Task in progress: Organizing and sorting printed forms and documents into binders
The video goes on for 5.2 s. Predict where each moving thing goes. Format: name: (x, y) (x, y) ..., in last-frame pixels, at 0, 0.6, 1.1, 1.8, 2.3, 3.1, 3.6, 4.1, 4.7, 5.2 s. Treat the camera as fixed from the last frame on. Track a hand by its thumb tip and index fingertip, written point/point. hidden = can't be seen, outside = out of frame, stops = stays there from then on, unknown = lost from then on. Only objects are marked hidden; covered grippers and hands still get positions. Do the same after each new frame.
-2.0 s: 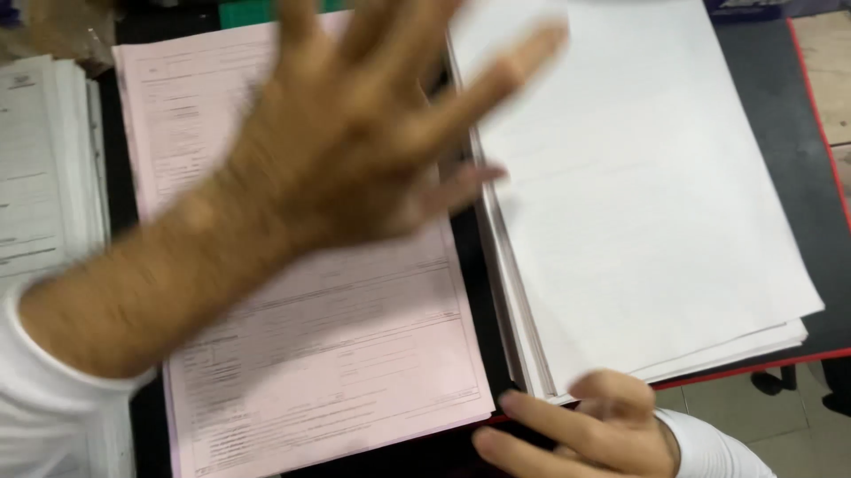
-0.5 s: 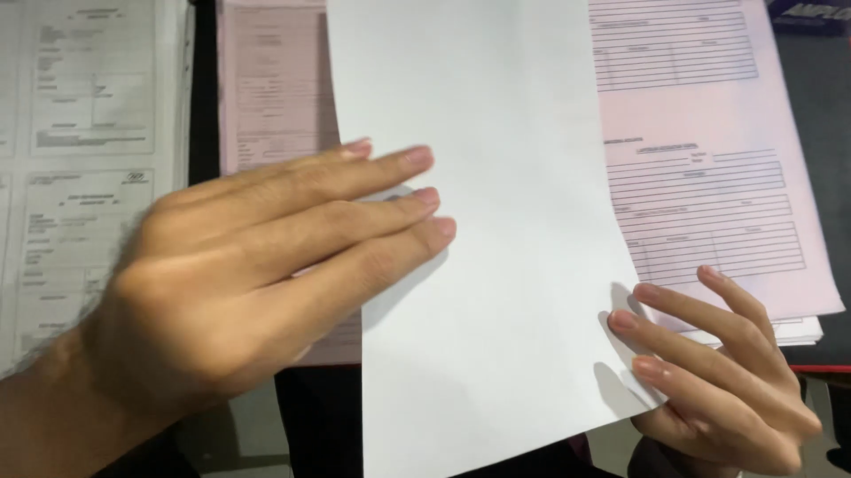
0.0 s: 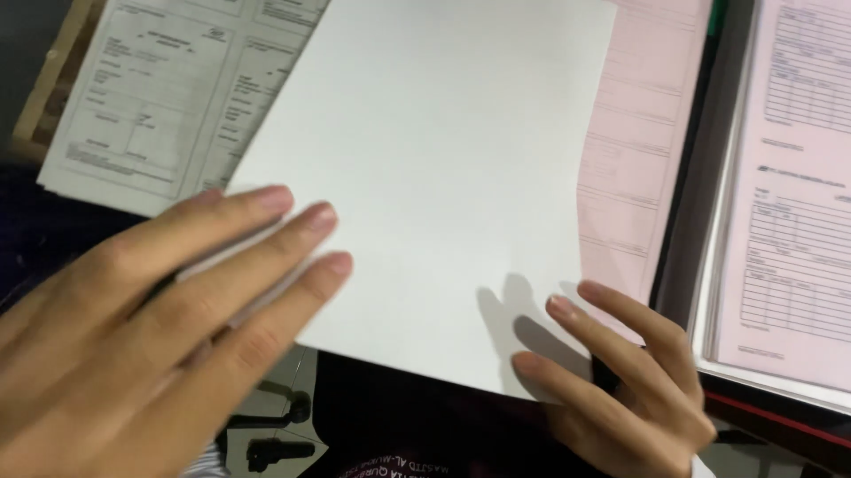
blank white sheet: (432, 166) (264, 87) (223, 83) (223, 78) (244, 83) (274, 101) (285, 90) stops
pink ship activity report form: (804, 173) (804, 173) (804, 173) (804, 173) (804, 173) (804, 173) (804, 173) (804, 173) (804, 173) outside
left hand: (259, 178)/(316, 201) (82, 196)/(107, 153) (68, 226)/(24, 115) (102, 212)/(0, 165) (239, 256)/(251, 193) (231, 255)/(260, 194) (233, 242)/(258, 185) (282, 183)/(275, 151) outside (816, 299)/outside
right hand: (550, 363)/(523, 362) (526, 326)/(503, 275) (420, 163)/(381, 97) (322, 91)/(267, 16) (246, 122)/(188, 50) outside (288, 235)/(220, 123) (619, 323)/(603, 218) (821, 341)/outside outside

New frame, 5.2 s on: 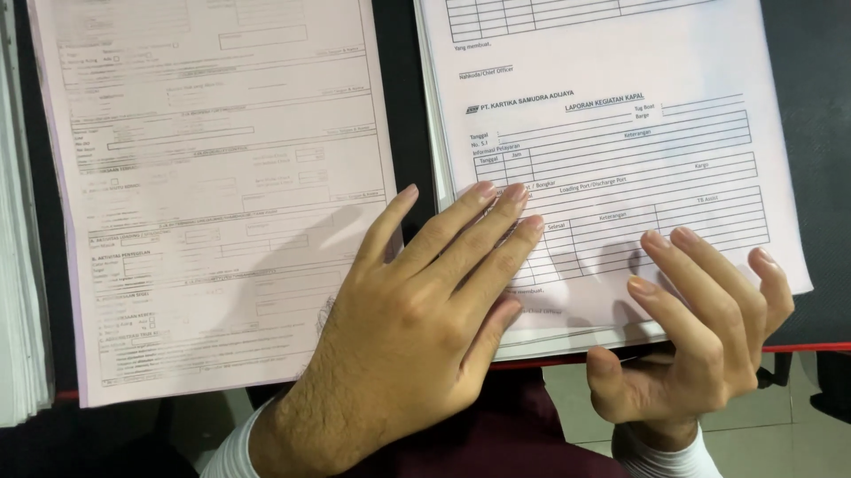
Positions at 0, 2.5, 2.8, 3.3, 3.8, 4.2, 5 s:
pink ship activity report form: (612, 93) (358, 116) (344, 69) (362, 95) (354, 73) (373, 90) (373, 90)
left hand: (524, 296)/(537, 222) (232, 107)/outside (378, 334)/(335, 150) (360, 353)/(302, 176) (377, 344)/(340, 209) (434, 296)/(432, 274) (459, 286)/(456, 273)
right hand: (598, 352)/(638, 288) (668, 132)/(615, 66) outside outside outside outside (339, 76)/outside

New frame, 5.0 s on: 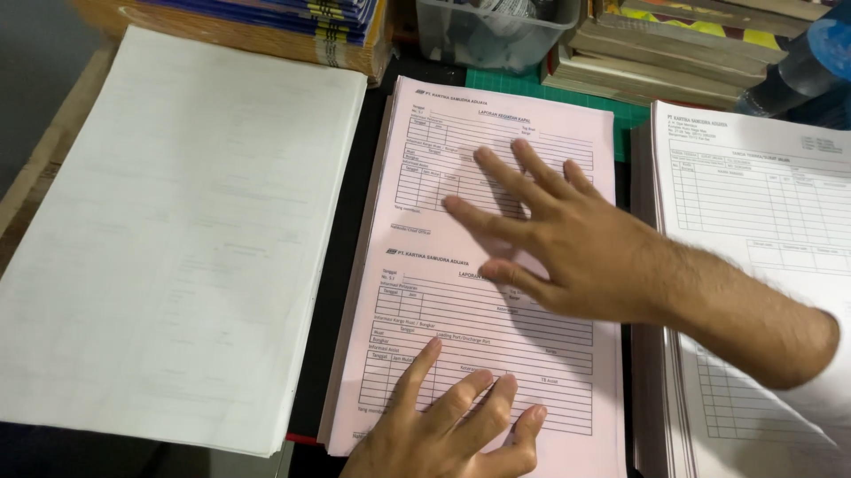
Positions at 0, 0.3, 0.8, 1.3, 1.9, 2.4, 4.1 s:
white delivery receipt form: (771, 279) (771, 279) (771, 279) (771, 279) (771, 279) (768, 291) (682, 336)
left hand: (527, 424)/(531, 415) (515, 420)/(523, 412) outside/(538, 416) outside/(823, 428) (771, 469)/(788, 421) (796, 413)/(805, 414) outside
right hand: (482, 271)/(447, 196) (531, 396)/(480, 318) outside/(752, 392) outside outside outside outside

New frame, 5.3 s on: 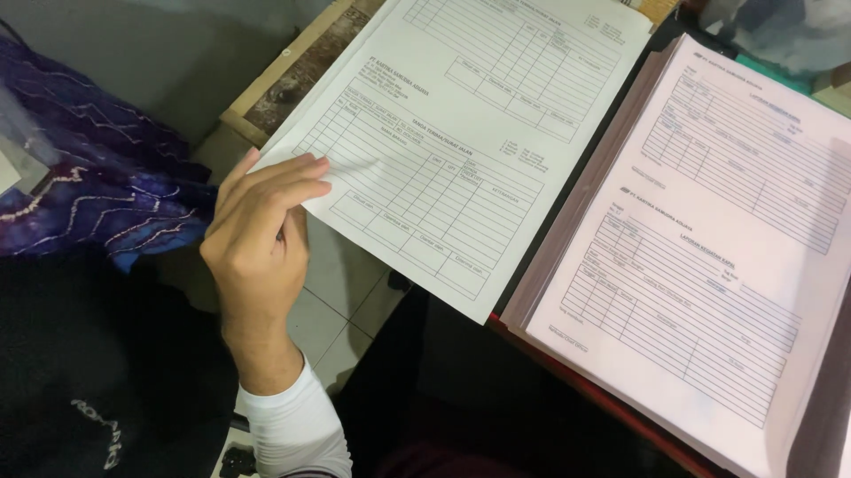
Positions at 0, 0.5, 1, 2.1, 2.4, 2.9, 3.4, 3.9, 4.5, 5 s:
white delivery receipt form: (459, 113) (383, 71) (395, 68) stops
pink delivery receipt form: hidden hidden (843, 310) outside (794, 273) (761, 256) (760, 252) (769, 240) (722, 231) (753, 211)
left hand: (288, 174)/(326, 193) (330, 204)/(344, 132) (400, 218)/(403, 144) (763, 258)/(844, 188) (773, 120)/(715, 105) (697, 100)/(687, 89) (745, 104)/(750, 63) (763, 101)/(771, 49) (763, 92)/(773, 43) (798, 122)/(849, 51)

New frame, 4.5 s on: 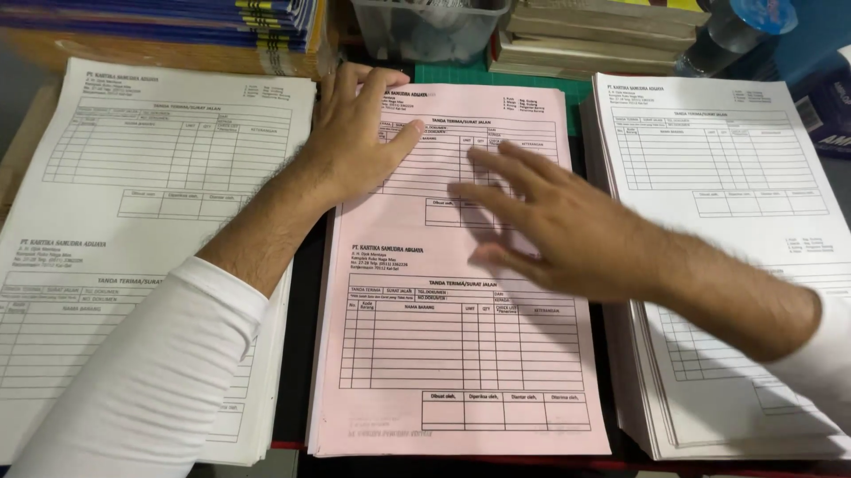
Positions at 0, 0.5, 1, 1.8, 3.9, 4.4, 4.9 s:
left hand: (418, 125)/(403, 81) (440, 148)/(437, 77) (428, 140)/(427, 89) (438, 144)/(432, 96) unknown
right hand: (478, 264)/(448, 188) (480, 173)/(469, 110) (449, 388)/(381, 313) (375, 439)/(298, 374) (558, 472)/(553, 323) outside/(503, 371) (461, 448)/(502, 373)

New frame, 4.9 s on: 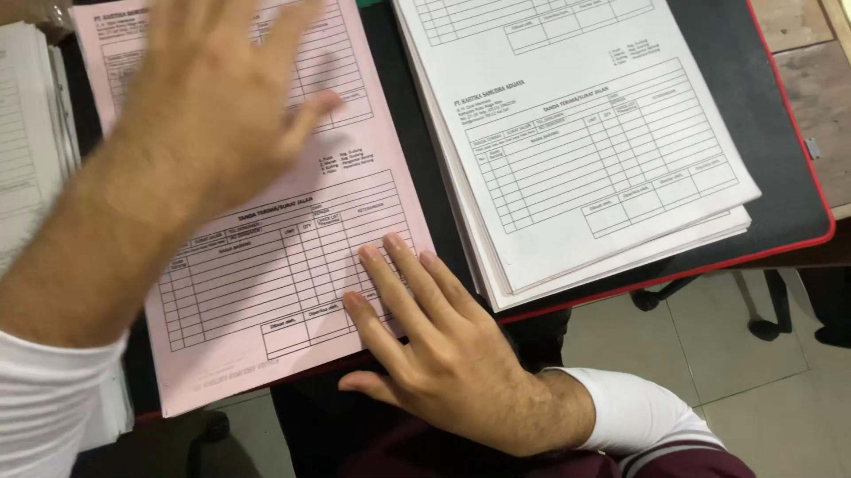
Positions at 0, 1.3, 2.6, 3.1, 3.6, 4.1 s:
white delivery receipt form: (565, 80) (518, 120) outside outside outside outside
left hand: (388, 123)/(381, 30) (439, 273)/(466, 261) outside outside outside outside
right hand: (329, 386)/(352, 298) (318, 374)/(342, 323) (123, 372)/(148, 337) (141, 349)/(168, 326) (141, 349)/(170, 333) (141, 349)/(167, 339)

